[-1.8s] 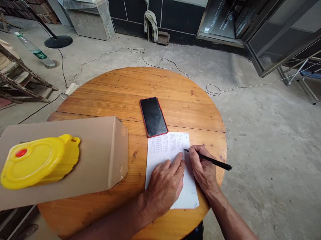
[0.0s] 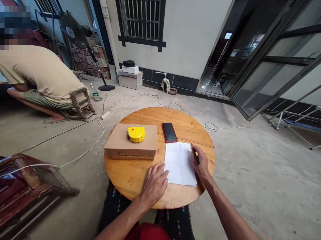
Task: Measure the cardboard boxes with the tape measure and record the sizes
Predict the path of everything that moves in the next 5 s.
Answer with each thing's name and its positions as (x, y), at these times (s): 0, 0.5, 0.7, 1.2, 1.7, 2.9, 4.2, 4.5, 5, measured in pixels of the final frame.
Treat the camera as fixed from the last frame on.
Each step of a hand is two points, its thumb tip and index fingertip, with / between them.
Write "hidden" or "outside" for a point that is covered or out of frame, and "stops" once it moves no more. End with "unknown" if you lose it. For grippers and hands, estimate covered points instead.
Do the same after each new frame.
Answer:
brown cardboard box: (131, 143) (131, 143) (131, 143) (131, 143) (131, 143) (134, 148) (135, 152) stops
yellow tape measure: (136, 134) (136, 134) (136, 134) (136, 134) (135, 132) (169, 151) outside outside (208, 168)
black pen: (196, 155) (182, 159) stops
left hand: (164, 178)/(169, 172) (168, 182)/(171, 175) (169, 183)/(171, 176) (168, 182)/(169, 177) (168, 182)/(168, 177) (110, 159)/(108, 149) (100, 194)/(92, 210) (89, 187)/(83, 205) (100, 162)/(98, 152)
right hand: (193, 153)/(190, 146) (185, 157)/(178, 152) (186, 157)/(179, 152) (168, 140)/(165, 135) (129, 138)/(135, 126) (169, 153)/(164, 144) outside outside (206, 170)/(189, 162)

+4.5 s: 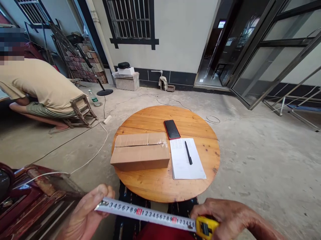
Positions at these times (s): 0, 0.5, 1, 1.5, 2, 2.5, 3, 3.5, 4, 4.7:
brown cardboard box: (141, 151) (141, 151) (142, 153) (142, 150) (139, 148) (140, 144) (140, 145) (143, 145) (131, 149) (135, 145)
yellow tape measure: (207, 228) (214, 160) (205, 150) (196, 141) (190, 191) (179, 203) (179, 205) (177, 154) (161, 138) (165, 183)
left hand: (104, 187)/(100, 204) (110, 164)/(107, 155) (114, 156)/(116, 148) (115, 155)/(119, 148) (122, 161)/(118, 154) (126, 158)/(122, 153) stops
right hand: outside/(195, 234) (212, 162)/(195, 156) unknown

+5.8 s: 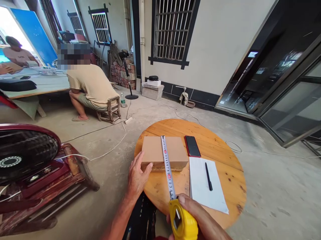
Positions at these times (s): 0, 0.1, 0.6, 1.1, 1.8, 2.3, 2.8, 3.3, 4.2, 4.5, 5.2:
yellow tape measure: (182, 221) (182, 222) (182, 223) outside (162, 159) (164, 143) stops
black pen: (209, 177) (209, 177) (209, 177) (209, 177) (209, 177) (209, 177) (209, 177) (234, 173) (280, 190) (264, 186) (219, 163)
left hand: (149, 163)/(145, 152) (149, 163)/(145, 152) (150, 163)/(145, 151) (138, 159)/(136, 152) (149, 173)/(148, 162) (150, 168)/(139, 156) (149, 165)/(137, 155) (193, 186)/(193, 176) (191, 181)/(193, 174) (190, 181)/(194, 177) (194, 181)/(197, 179)

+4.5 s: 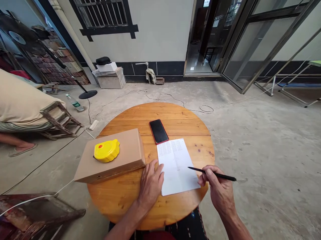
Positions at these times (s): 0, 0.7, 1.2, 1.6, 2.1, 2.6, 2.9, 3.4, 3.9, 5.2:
black pen: (212, 173) (178, 154) (167, 150) (166, 151) (165, 152) (164, 153) (165, 153) stops
left hand: (159, 173)/(164, 166) (163, 171)/(166, 167) (161, 170)/(164, 163) (160, 169)/(163, 160) (159, 168)/(163, 159) (159, 169)/(163, 162) stops
right hand: (207, 169)/(204, 171) (174, 158)/(172, 160) (163, 154)/(163, 157) (162, 154)/(162, 159) (162, 155)/(161, 159) (161, 155)/(160, 158) (161, 156)/(160, 159) stops

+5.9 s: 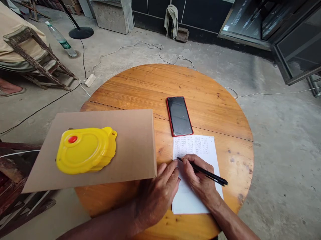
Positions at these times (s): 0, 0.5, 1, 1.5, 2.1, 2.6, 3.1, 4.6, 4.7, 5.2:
black pen: (203, 171) (203, 171) (204, 170) (203, 170) (207, 170) (206, 170) (206, 170) (209, 164) (211, 166) (200, 169)
left hand: (176, 177)/(181, 168) (176, 177)/(182, 168) (176, 177)/(182, 168) (176, 178)/(183, 169) (177, 177)/(183, 167) (176, 177)/(183, 167) (176, 177)/(183, 167) (181, 179)/(186, 172) (181, 179)/(186, 173) (174, 208)/(179, 199)
right hand: (185, 160)/(182, 165) (186, 160)/(184, 165) (187, 159)/(184, 163) (187, 159)/(184, 164) (189, 158)/(186, 164) (189, 158)/(186, 163) (189, 158)/(186, 164) (196, 154)/(192, 150) (198, 156)/(194, 149) (209, 166)/(195, 153)

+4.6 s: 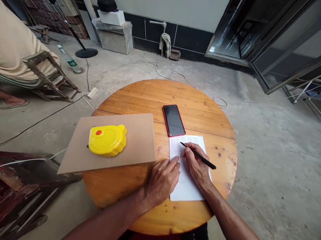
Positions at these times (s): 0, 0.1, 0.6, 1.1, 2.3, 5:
brown cardboard box: (110, 143) (110, 143) (110, 143) (110, 143) (133, 168) (122, 166)
yellow tape measure: (107, 140) (107, 140) (107, 140) (107, 140) (190, 181) (194, 183)
black pen: (198, 155) (199, 157) (192, 163) (191, 192) stops
left hand: (177, 171)/(181, 165) (177, 171)/(181, 166) (172, 196)/(175, 188) (163, 222)/(168, 210) (90, 201)/(77, 181) (62, 185)/(62, 160)
right hand: (187, 148)/(185, 146) (189, 150)/(186, 145) (200, 159)/(188, 149) (162, 149)/(156, 138) (201, 183)/(186, 167) (186, 204)/(169, 183)

